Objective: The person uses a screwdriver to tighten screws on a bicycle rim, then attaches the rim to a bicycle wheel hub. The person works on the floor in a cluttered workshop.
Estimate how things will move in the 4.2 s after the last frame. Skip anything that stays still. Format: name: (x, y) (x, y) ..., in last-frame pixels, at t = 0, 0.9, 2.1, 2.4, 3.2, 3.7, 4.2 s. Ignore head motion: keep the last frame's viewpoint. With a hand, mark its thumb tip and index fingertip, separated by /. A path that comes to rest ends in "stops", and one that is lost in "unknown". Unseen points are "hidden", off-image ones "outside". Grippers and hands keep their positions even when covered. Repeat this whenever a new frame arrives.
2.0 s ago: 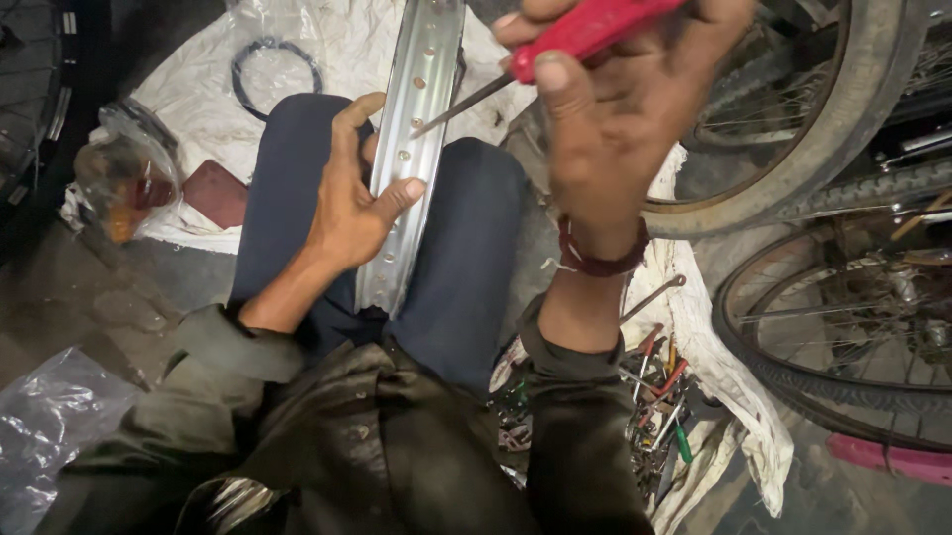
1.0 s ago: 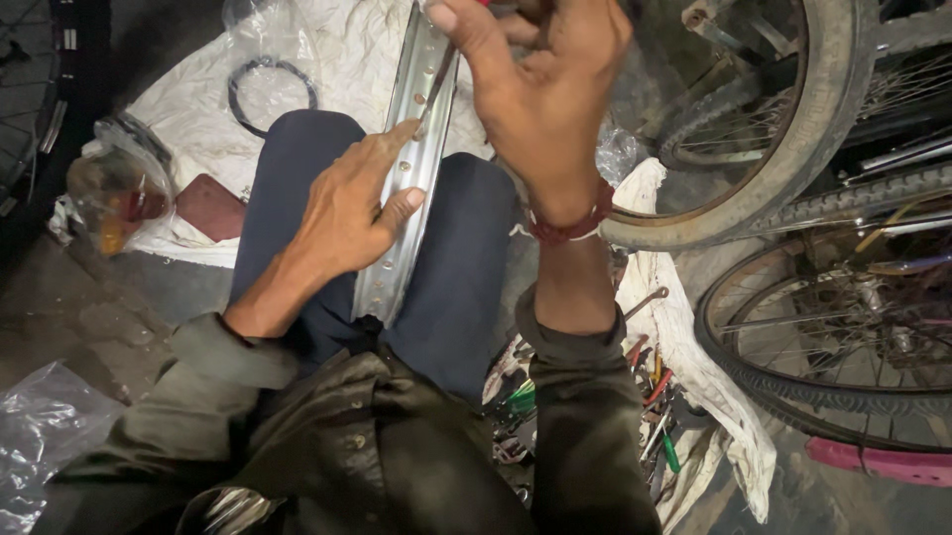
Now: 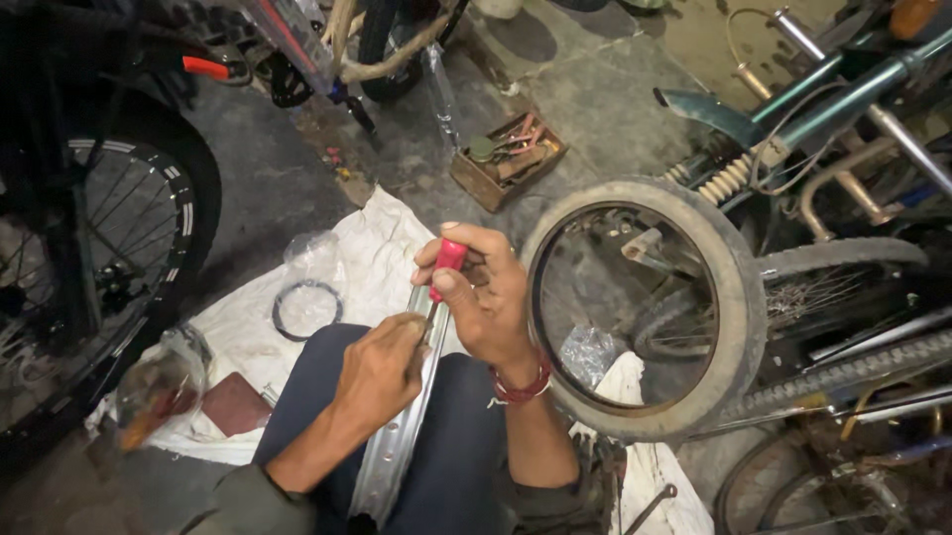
red-handled screwdriver: (440, 285) (473, 281) (435, 255) (457, 212) (367, 247) (466, 249) (580, 310)
silver spoked wheel with hub: (405, 398) (398, 407) (410, 396) (420, 374) (419, 351) (405, 386) (422, 349)
left hand: (422, 347)/(424, 330) (414, 346)/(411, 336) (414, 353)/(408, 350) (413, 352)/(411, 345) (422, 351)/(427, 333) (423, 342)/(426, 318) (438, 328)/(445, 296)
right hand: (438, 276)/(449, 232) (437, 270)/(423, 255) (404, 286)/(369, 273) (419, 267)/(393, 248) (345, 326)/(313, 295) (462, 273)/(451, 243) (663, 288)/(661, 262)

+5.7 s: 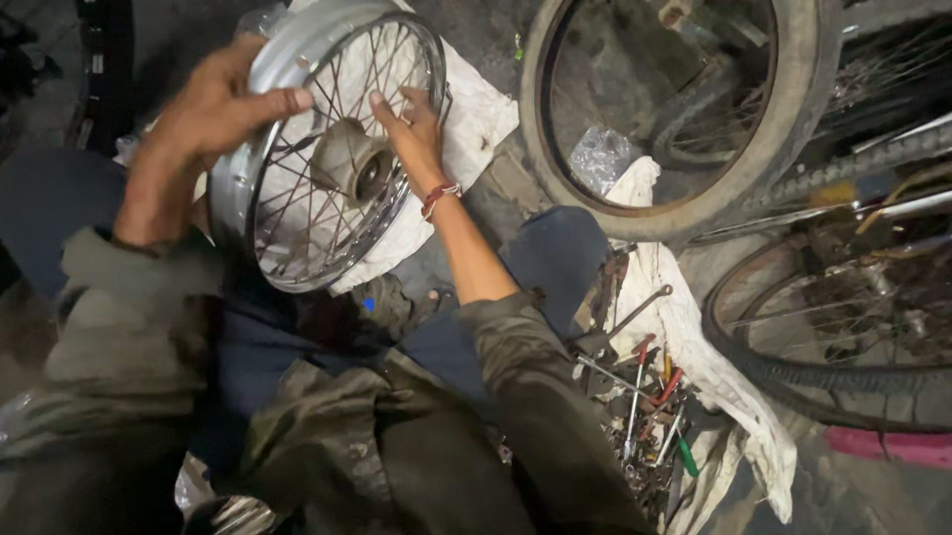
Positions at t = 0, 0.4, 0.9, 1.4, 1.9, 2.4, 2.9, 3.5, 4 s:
silver spoked wheel with hub: (339, 149) (385, 174) (395, 179) (406, 178) (421, 182) (434, 185) (443, 170) (438, 178) (439, 178)
left hand: (308, 105)/(296, 49) (348, 124)/(359, 109) (374, 151)/(375, 132) (372, 126)/(396, 149) (381, 136)/(402, 169) (402, 154)/(398, 143) (370, 125)/(399, 128) (373, 187)/(379, 113) (356, 183)/(362, 116)
right hand: (374, 99)/(399, 91) (410, 129)/(409, 124) (425, 146)/(409, 142) (430, 157)/(407, 157) (452, 180)/(443, 179) (452, 156)/(433, 136) (485, 136)/(435, 123) (550, 166)/(462, 118) (552, 162)/(458, 114)

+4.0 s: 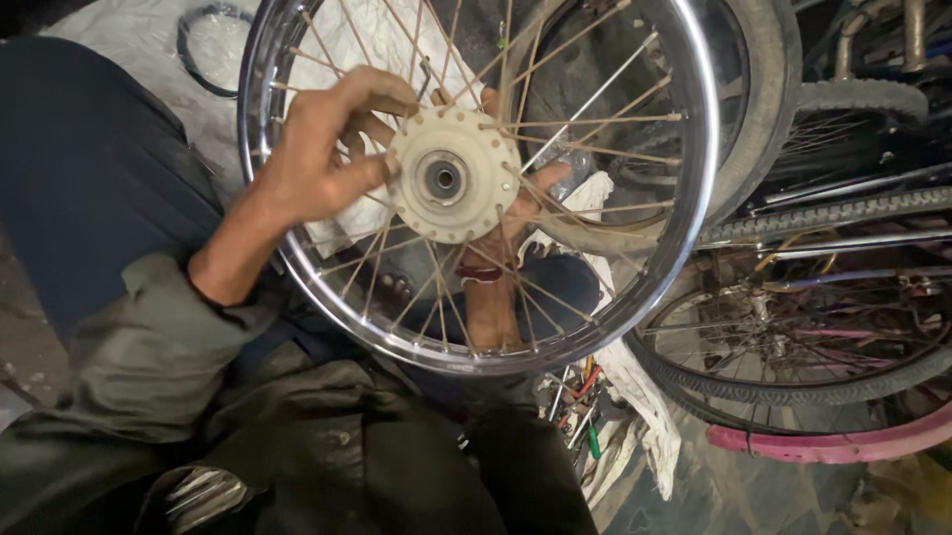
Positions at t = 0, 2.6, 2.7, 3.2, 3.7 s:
silver spoked wheel with hub: (467, 166) (437, 189) (463, 203) (441, 182) (458, 157)
left hand: (389, 161)/(410, 91) (424, 218)/(405, 163) (426, 229)/(412, 173) (412, 217)/(393, 148) (395, 203)/(390, 129)
right hand: (571, 168)/(488, 101) (551, 275)/(524, 226) (526, 249)/(497, 202) (474, 161)/(452, 109) (483, 150)/(463, 86)

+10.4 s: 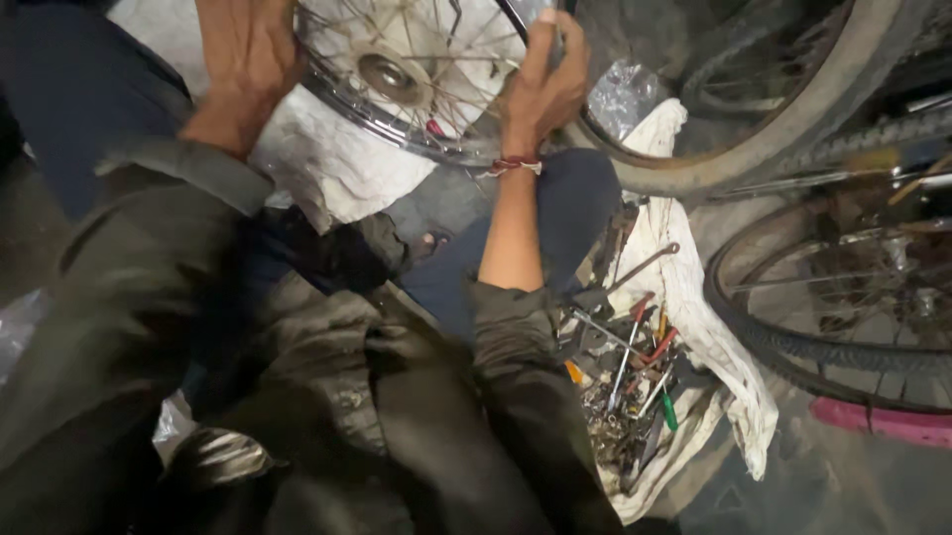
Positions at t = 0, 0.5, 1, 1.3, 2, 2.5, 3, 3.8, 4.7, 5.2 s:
silver spoked wheel with hub: (405, 52) (405, 44) (390, 55) (386, 55) (368, 54) (359, 47) (362, 54) (360, 55) (333, 35) (380, 52)
left hand: (281, 34)/outside (336, 71)/(297, 3) (306, 24)/(325, 31) (336, 25)/(332, 49) unknown
right hand: (546, 18)/(557, 14) (571, 17)/(566, 25) (545, 13)/(537, 37) (550, 27)/(537, 70) (560, 44)/(531, 66) (552, 41)/(523, 63) (541, 42)/(525, 67) (542, 46)/(521, 50) (536, 44)/(512, 55) (559, 25)/(537, 59)

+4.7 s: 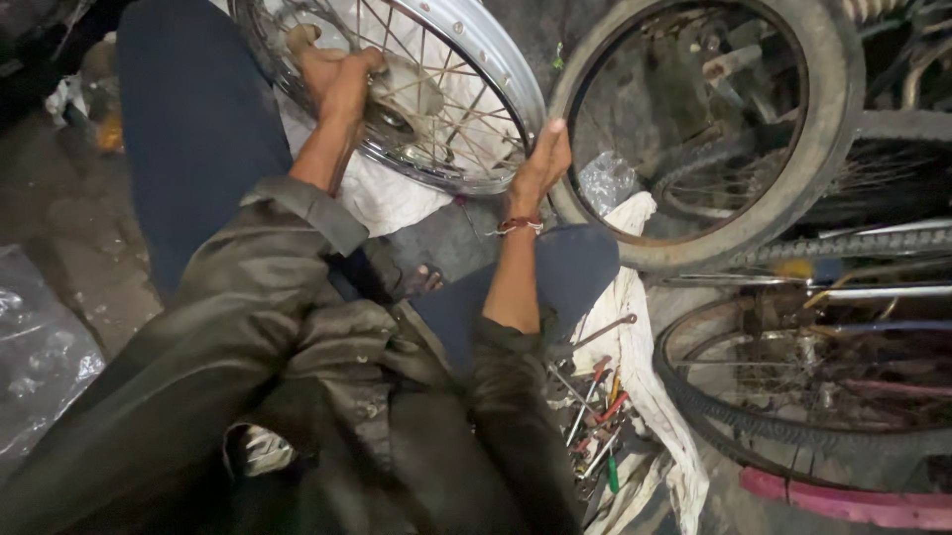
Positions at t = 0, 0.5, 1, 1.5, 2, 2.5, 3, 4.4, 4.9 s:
silver spoked wheel with hub: (393, 82) (424, 102) (417, 108) (434, 106) (425, 110) (419, 101) (400, 101) (393, 94) (356, 85)
left hand: (377, 60)/(313, 22) (314, 48)/(327, 61) (369, 67)/(371, 68) (423, 79)/(421, 62) (373, 65)/(377, 64) (432, 76)/(410, 59) (316, 37)/(287, 56) (349, 69)/(321, 40) (317, 53)/(322, 56)
right hand: (560, 122)/(535, 127) (581, 112)/(557, 134) (578, 115)/(549, 125) (592, 119)/(569, 138) (575, 108)/(562, 130) (576, 118)/(557, 115) (560, 113)/(539, 132) (404, 38)/(458, 4) (415, 107)/(471, 56)

